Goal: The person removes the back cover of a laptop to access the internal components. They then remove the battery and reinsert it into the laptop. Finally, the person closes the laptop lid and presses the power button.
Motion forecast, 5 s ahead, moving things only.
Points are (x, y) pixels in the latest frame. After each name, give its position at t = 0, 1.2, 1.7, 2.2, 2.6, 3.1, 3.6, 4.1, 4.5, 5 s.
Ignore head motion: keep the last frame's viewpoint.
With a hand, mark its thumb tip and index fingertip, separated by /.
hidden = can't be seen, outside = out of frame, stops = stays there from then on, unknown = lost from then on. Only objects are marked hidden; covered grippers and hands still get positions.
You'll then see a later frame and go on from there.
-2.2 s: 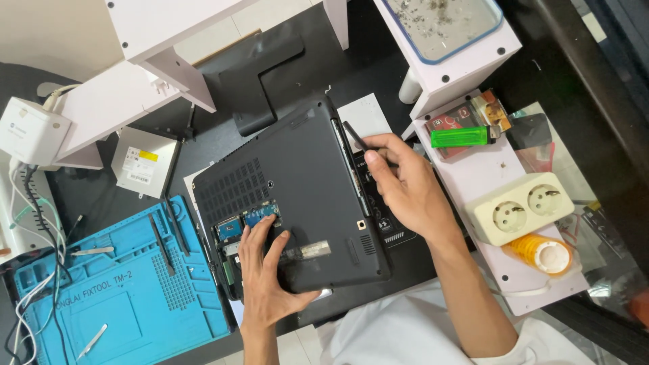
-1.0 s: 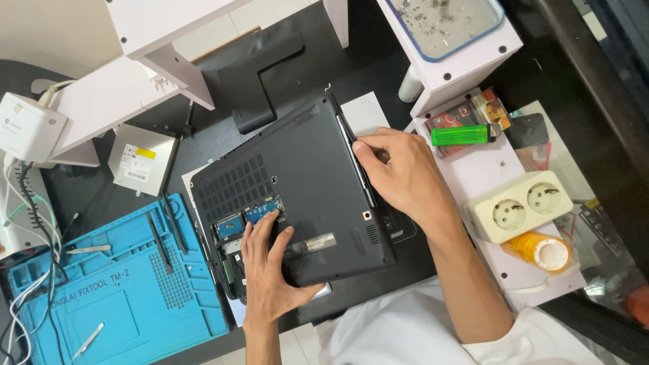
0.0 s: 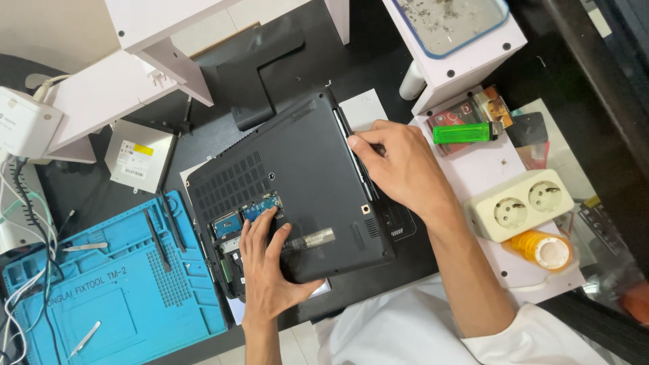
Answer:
black laptop: (292, 191) (291, 190) (289, 189) (286, 187) (286, 187) (276, 195) stops
right hand: (354, 140)/(356, 142) (348, 136)/(350, 139) (344, 136)/(347, 143) (349, 132)/(328, 156) (348, 131)/(323, 146) (348, 166)/(323, 178) (354, 171)/(334, 181) (359, 193)/(363, 186) (361, 189)/(362, 183) (344, 205)/(353, 183)

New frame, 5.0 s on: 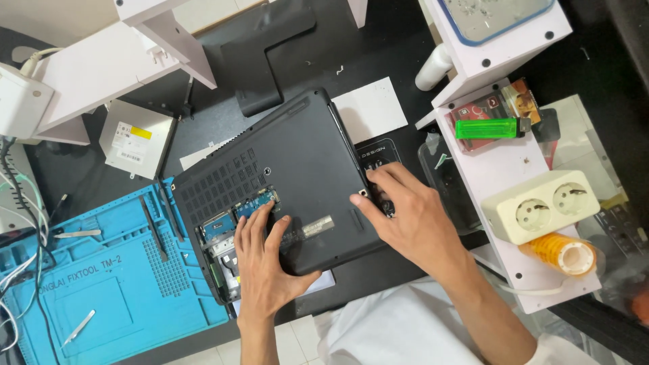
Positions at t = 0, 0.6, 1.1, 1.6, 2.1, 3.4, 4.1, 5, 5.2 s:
black laptop: (285, 190) (282, 191) (281, 200) (276, 204) (240, 209) (274, 208) (261, 234) (266, 233) (266, 234)
left hand: (318, 265)/(286, 216) (318, 265)/(284, 214) (318, 271)/(292, 218) (317, 271)/(295, 216) (112, 332)/(31, 284) (187, 248)/(131, 232) (206, 255)/(107, 279) (224, 263)/(168, 268) (226, 263)/(171, 271)
right hand: (359, 198)/(368, 176) (347, 193)/(356, 143) (329, 169)/(343, 120) (330, 178)/(340, 123) (387, 205)/(386, 142) (362, 184)/(413, 117) (270, 245)/(260, 207) (222, 262)/(214, 250) (225, 262)/(214, 254)

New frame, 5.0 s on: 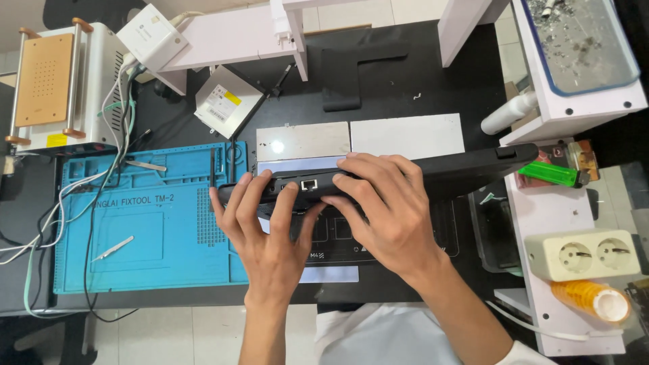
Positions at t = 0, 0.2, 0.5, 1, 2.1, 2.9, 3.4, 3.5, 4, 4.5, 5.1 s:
black laptop: (375, 182) (376, 183) (375, 186) (375, 180) (369, 169) stops
left hand: (317, 205)/(290, 185) (318, 206)/(291, 189) (316, 204)/(291, 190) (308, 230)/(285, 214) (292, 209)/(252, 188) (297, 163)/(280, 149) (325, 190)/(322, 166) (324, 189)/(324, 169) (322, 180)/(319, 167) (318, 183)/(312, 173) (307, 187)/(314, 173)
right hand: (330, 196)/(340, 179) (334, 196)/(340, 180) (337, 198)/(341, 179) (348, 195)/(340, 163) (470, 158)/(523, 126) (424, 160)/(459, 133) (361, 236)/(357, 164) (363, 243)/(351, 166) (363, 236)/(352, 167) (325, 184)/(354, 164) (324, 183)/(348, 167)

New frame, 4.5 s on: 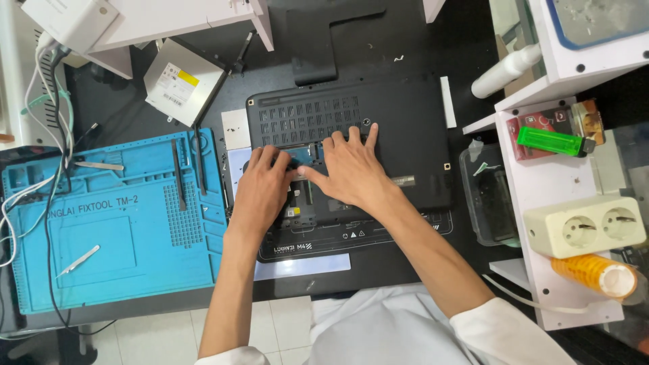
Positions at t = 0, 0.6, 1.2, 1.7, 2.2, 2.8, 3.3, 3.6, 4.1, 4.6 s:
left hand: (294, 172)/(286, 163) (281, 181)/(287, 164) (275, 219)/(258, 214) (275, 219)/(255, 216) (279, 216)/(258, 202) (273, 214)/(247, 191) (273, 216)/(245, 199) (278, 222)/(255, 202) (315, 234)/(312, 214) (306, 226)/(305, 207)
right hand: (303, 174)/(334, 147) (301, 171)/(327, 150) (295, 199)/(326, 154) (295, 207)/(332, 153) (297, 205)/(310, 153) (300, 184)/(283, 160) (293, 174)/(285, 160) (296, 174)/(286, 163) (348, 214)/(341, 153) (363, 226)/(330, 152)

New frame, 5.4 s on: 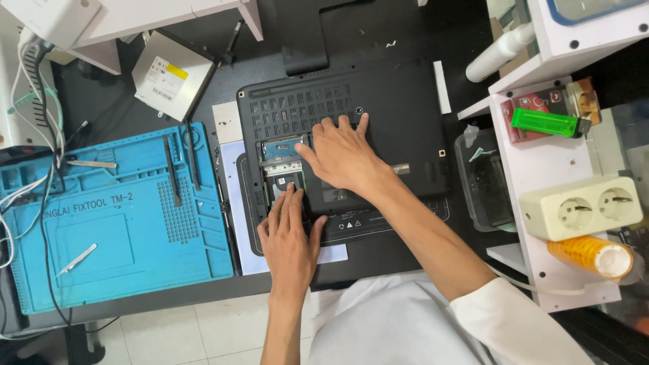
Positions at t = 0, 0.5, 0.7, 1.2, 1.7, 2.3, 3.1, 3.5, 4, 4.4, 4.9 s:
left hand: (324, 219)/(300, 190) (368, 178)/(346, 145) (372, 167)/(351, 137) (384, 162)/(352, 139) (368, 216)/(366, 137) (392, 181)/(361, 139) (392, 148)/(353, 143) (382, 148)/(354, 145) (364, 150)/(342, 146) (353, 150)/(337, 147) (278, 141)/(273, 106)
right hand: (301, 148)/(322, 138) (415, 192)/(456, 154) (413, 204)/(463, 157) (414, 200)/(463, 165) (431, 187)/(468, 161) (397, 203)/(461, 158) (380, 209)/(440, 150) (355, 211)/(383, 156) (334, 219)/(362, 161) (337, 219)/(361, 152) (297, 183)/(315, 143)

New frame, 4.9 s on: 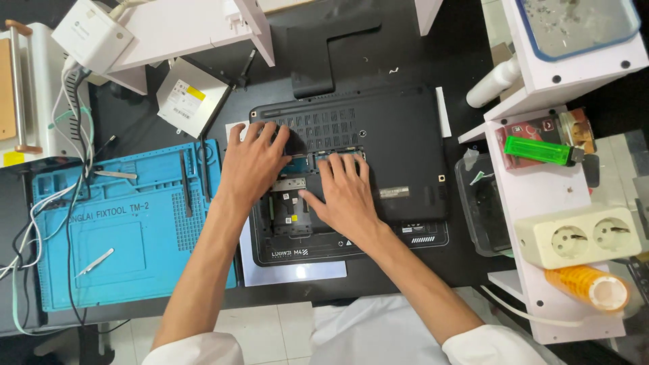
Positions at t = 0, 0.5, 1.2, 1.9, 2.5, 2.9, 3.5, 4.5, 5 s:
black laptop: (349, 162) (346, 166) (345, 167) (343, 166) (342, 166) (341, 166) (342, 169) (343, 169) (304, 170)
left hand: (286, 159)/(283, 127) (278, 166)/(291, 108) (265, 169)/(281, 128) (284, 223)/(274, 172) (287, 239)/(274, 179) (289, 239)/(275, 212) (267, 231)/(250, 217) (312, 249)/(250, 210) (326, 233)/(313, 208)
right hand: (303, 199)/(321, 162) (290, 186)/(321, 163) (295, 188)/(319, 163) (295, 207)/(319, 164) (301, 213)/(316, 160) (299, 215)/(319, 161) (381, 196)/(414, 156) (423, 190)/(437, 167) (356, 250)/(363, 183)

